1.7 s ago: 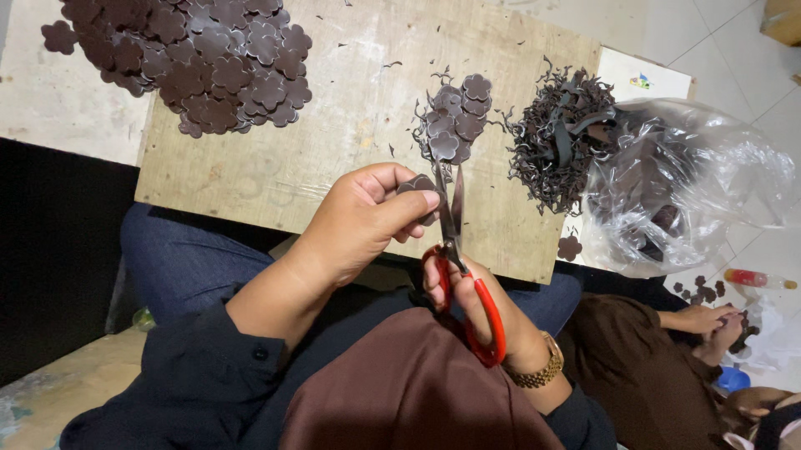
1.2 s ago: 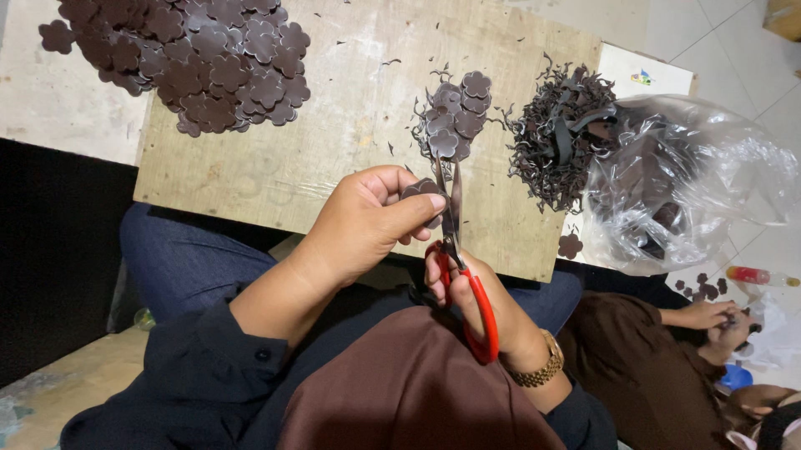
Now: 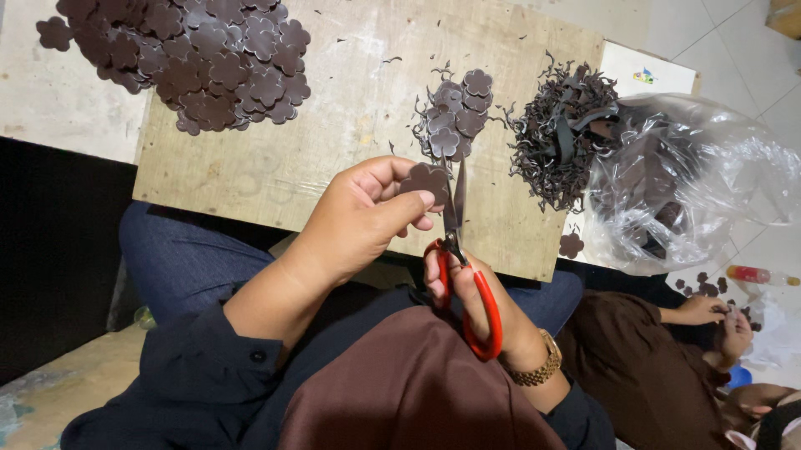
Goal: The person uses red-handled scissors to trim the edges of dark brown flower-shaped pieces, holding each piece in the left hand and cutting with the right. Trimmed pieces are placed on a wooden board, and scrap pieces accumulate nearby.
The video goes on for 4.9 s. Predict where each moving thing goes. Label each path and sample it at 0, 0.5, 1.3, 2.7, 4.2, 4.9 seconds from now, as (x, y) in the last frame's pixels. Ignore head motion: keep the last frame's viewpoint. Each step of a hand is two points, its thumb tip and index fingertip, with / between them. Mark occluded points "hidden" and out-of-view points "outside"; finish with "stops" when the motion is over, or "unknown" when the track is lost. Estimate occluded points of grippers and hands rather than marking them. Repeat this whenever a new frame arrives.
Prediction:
red-handled scissors: (456, 250) (470, 252) (481, 252) (475, 266) stops
dark brown flower-shaped piece: (425, 186) (445, 187) (459, 184) (452, 203) (458, 215) (461, 227)
left hand: (425, 197)/(435, 186) (448, 201)/(444, 183) (467, 197)/(458, 178) (454, 218)/(444, 186) (458, 216)/(449, 210) (459, 231)/(455, 231)
right hand: (463, 270)/(430, 279) (481, 280)/(439, 278) (490, 270)/(454, 283) (487, 290)/(457, 294) (494, 293)/(456, 298) (497, 293)/(445, 296)

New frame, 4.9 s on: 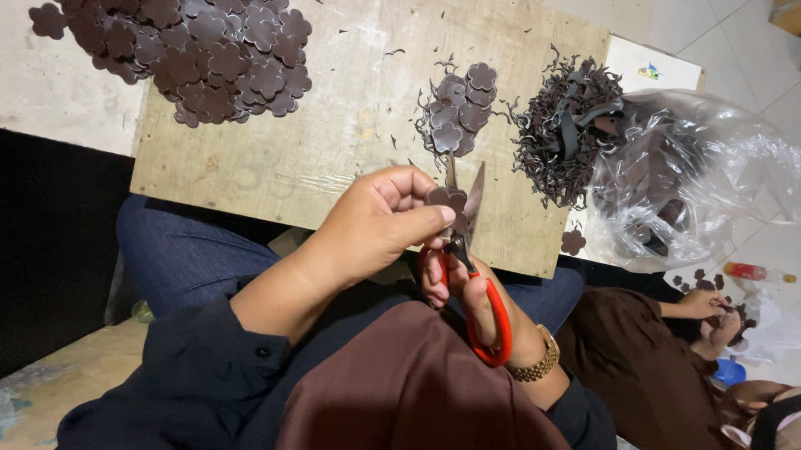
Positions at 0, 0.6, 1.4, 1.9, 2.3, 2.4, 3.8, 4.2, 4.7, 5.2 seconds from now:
red-handled scissors: (461, 255) (471, 257) (468, 249) (537, 235) (553, 241) (549, 242) (453, 243) (452, 247) (466, 259) (464, 257)
dark brown flower-shaped piece: (447, 209) (459, 215) (453, 204) (468, 229) (459, 242) (456, 243) (425, 201) (416, 201) (437, 204) (436, 203)
left hand: (445, 213)/(440, 213) (455, 218)/(447, 223) (451, 209)/(449, 207) (444, 238)/(455, 224) (453, 244)/(454, 228) (454, 234)/(452, 222) (415, 209)/(418, 196) (416, 199)/(412, 208) (439, 203)/(431, 214) (436, 201)/(432, 212)
right hand: (482, 278)/(429, 283) (503, 293)/(424, 286) (480, 271)/(449, 284) (506, 257)/(491, 251) (468, 264)/(494, 251) (464, 264)/(491, 252) (445, 273)/(429, 255) (463, 273)/(421, 249) (485, 287)/(434, 270) (481, 283)/(432, 267)

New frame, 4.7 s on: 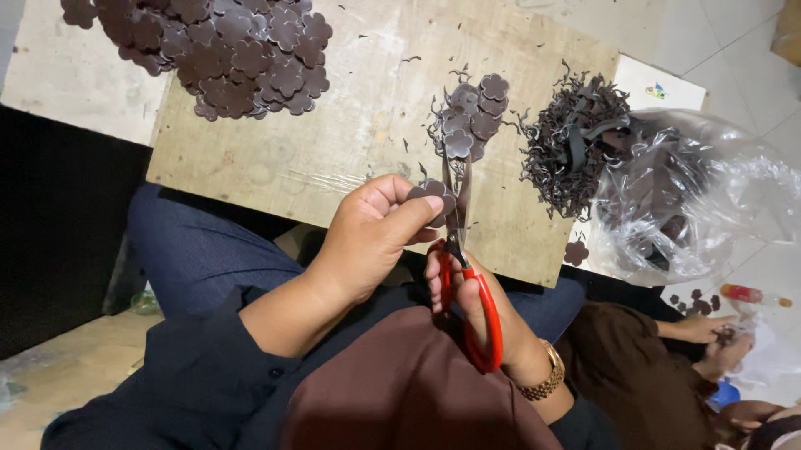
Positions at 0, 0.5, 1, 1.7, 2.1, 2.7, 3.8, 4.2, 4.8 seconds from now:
dark brown flower-shaped piece: (432, 202) (431, 202) (429, 200) (427, 200) (426, 202) stops
right hand: (473, 282)/(427, 266) (470, 278)/(426, 264) (463, 271)/(435, 284) (460, 280)/(426, 277) (459, 275)/(435, 285) (458, 271)/(434, 281) (457, 283)/(422, 278) (457, 275)/(432, 287) (456, 279)/(428, 282)

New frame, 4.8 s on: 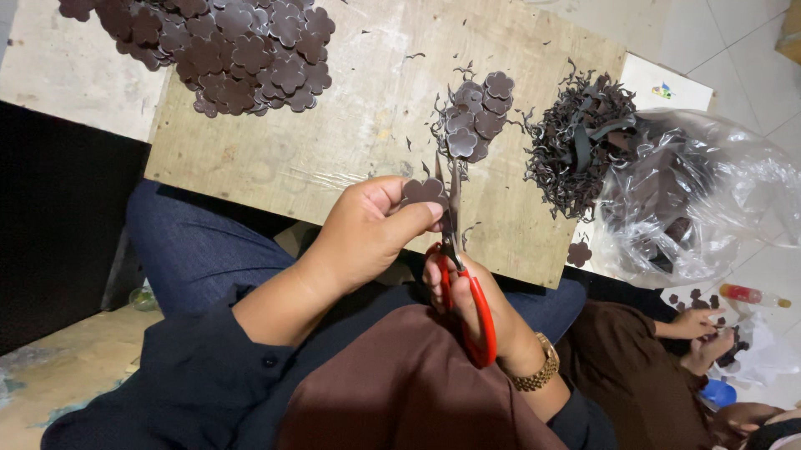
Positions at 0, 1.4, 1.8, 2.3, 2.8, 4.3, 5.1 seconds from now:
left hand: (433, 208)/(441, 213) (430, 209)/(437, 212) (427, 205)/(439, 203) (427, 204)/(430, 216) (422, 200)/(421, 215) (429, 204)/(426, 202) (431, 210)/(427, 204)

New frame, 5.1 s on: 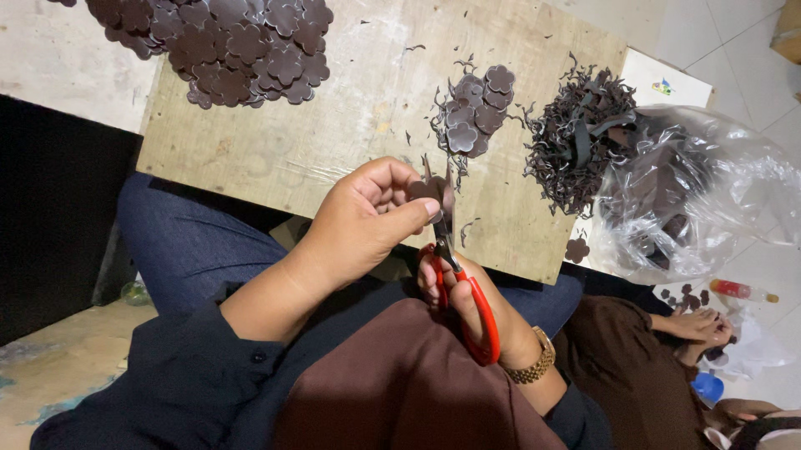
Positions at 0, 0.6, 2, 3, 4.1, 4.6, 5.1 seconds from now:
red-handled scissors: (448, 256) (449, 255) (452, 253) (444, 254) (482, 241) (505, 214) (501, 166)
dark brown flower-shaped piece: (431, 198) (434, 210) (439, 217) (424, 218) (314, 98) hidden hidden
left hand: (430, 206)/(426, 199) (432, 205)/(434, 212) (434, 212)/(431, 214) (420, 206)/(422, 207) (310, 103)/(310, 95) (399, 221)/(369, 150) (467, 186)/(444, 99)
right hand: (462, 284)/(426, 285) (469, 292)/(415, 268) (465, 271)/(436, 283) (457, 281)/(427, 285) (459, 247)/(461, 255) (476, 230)/(489, 219) (484, 189)/(509, 171)

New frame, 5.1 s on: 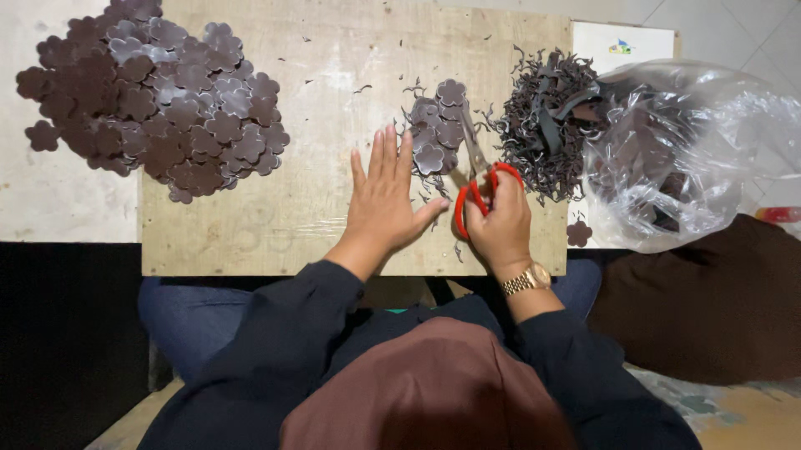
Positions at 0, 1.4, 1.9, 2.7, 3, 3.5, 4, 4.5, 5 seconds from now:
red-handled scissors: (481, 169) (481, 142) (478, 141) (441, 136) (435, 150) (496, 166) (520, 216) (580, 197) (560, 191)
dark brown flower-shaped piece: (429, 157) hidden hidden hidden hidden (432, 146) (463, 165) (489, 216) (472, 189)
left hand: (451, 199)/(405, 125) (451, 176)/(441, 159) (435, 145)/(423, 140) (419, 145)/(414, 145) (421, 147)/(418, 133) (420, 137)/(430, 125) (463, 162)/(466, 156) (469, 220)/(484, 206) (466, 198)/(470, 188)
right hand: (471, 195)/(490, 171) (467, 168)/(491, 147) (462, 168)/(490, 142) (469, 155)/(475, 121) (470, 160)/(478, 142) (480, 203)/(490, 174) (512, 255)/(486, 213) (515, 225)/(531, 216) (494, 224)/(520, 208)

